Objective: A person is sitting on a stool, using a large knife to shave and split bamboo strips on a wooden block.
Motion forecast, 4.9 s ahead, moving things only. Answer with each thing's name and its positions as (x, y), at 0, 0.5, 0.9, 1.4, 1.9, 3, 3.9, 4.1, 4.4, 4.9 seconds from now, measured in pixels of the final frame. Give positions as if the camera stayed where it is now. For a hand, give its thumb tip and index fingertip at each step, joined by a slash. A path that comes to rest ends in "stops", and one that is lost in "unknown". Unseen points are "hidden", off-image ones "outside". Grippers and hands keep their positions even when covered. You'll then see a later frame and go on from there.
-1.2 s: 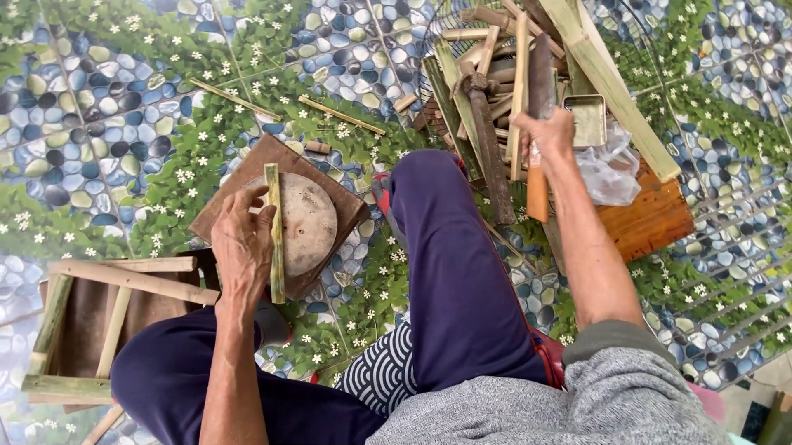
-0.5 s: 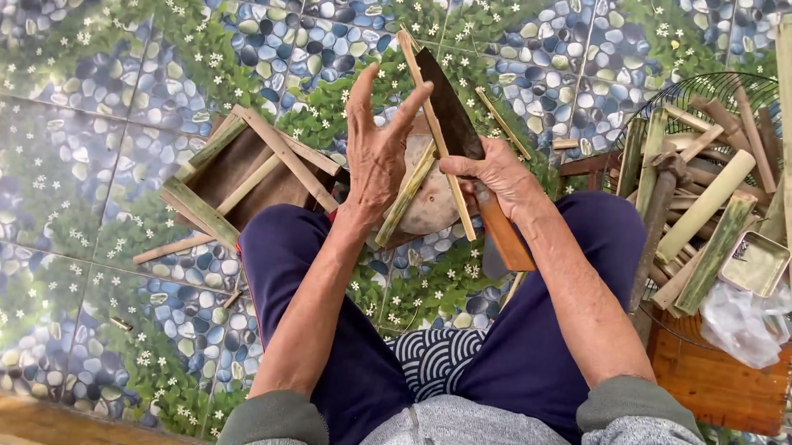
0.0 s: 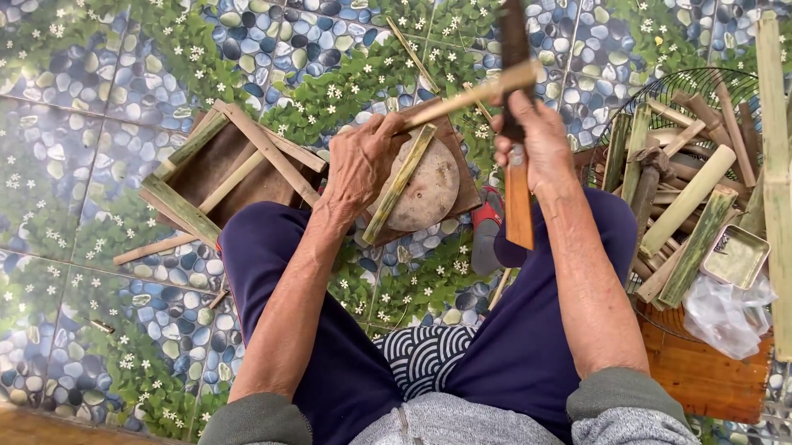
large knife with wooden handle: (516, 117) (460, 144) (452, 145) (471, 131) (453, 142) (452, 154) (440, 164) (458, 143) (479, 127) (487, 119)
long bamboo strip, pale on one side and green on the other: (452, 103) (435, 86) (438, 81) (437, 97) (432, 93) (439, 101) (427, 101) (433, 108) (434, 109) (434, 119)
left hand: (409, 135)/(399, 131) (402, 146)/(407, 99) (405, 132)/(413, 120) (397, 140)/(412, 127) (387, 139)/(401, 120) (393, 143)/(407, 126) (403, 159)/(411, 124) (402, 172)/(415, 128) (402, 172)/(419, 122) (400, 177)/(419, 129)
right hand: (516, 91)/(501, 105) (455, 127)/(439, 118) (444, 126)/(438, 107) (464, 123)/(449, 109) (446, 129)/(435, 136) (446, 152)/(434, 148) (431, 151)/(411, 148) (452, 128)/(433, 125) (475, 113)/(457, 112) (478, 112)/(468, 117)

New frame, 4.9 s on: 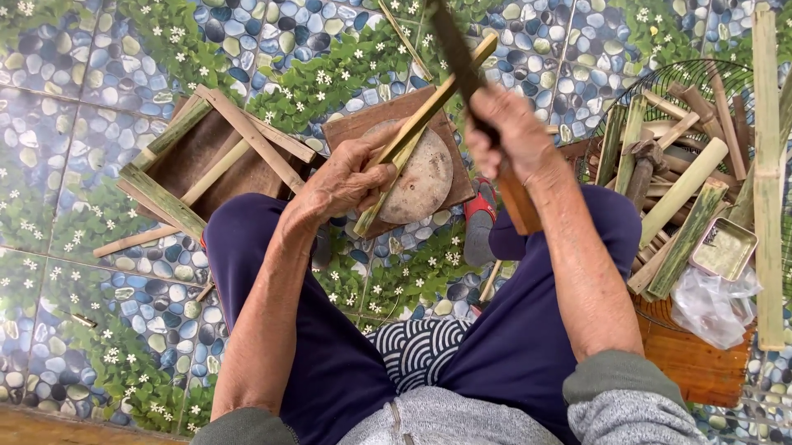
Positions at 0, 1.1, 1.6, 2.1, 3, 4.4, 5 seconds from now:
large knife with wooden handle: (484, 109) (547, 92) (541, 97) (441, 133) (458, 120) (470, 120) (420, 162)
long bamboo strip, pale on one side and green on the other: (429, 108) (427, 133) (430, 122) (314, 78) (400, 85) (411, 101) (412, 91)
left hand: (393, 169)/(414, 118) (332, 127)/(424, 127) (355, 152)/(429, 110) (351, 96)/(347, 61) (365, 120)/(377, 101) (405, 151)/(403, 97) (401, 143)/(401, 95)
right hand: (475, 101)/(464, 106) (533, 66)/(533, 61) (541, 61)/(535, 54) (409, 149)/(423, 129) (453, 119)/(442, 114) (458, 104)/(444, 95) (409, 159)/(385, 150)

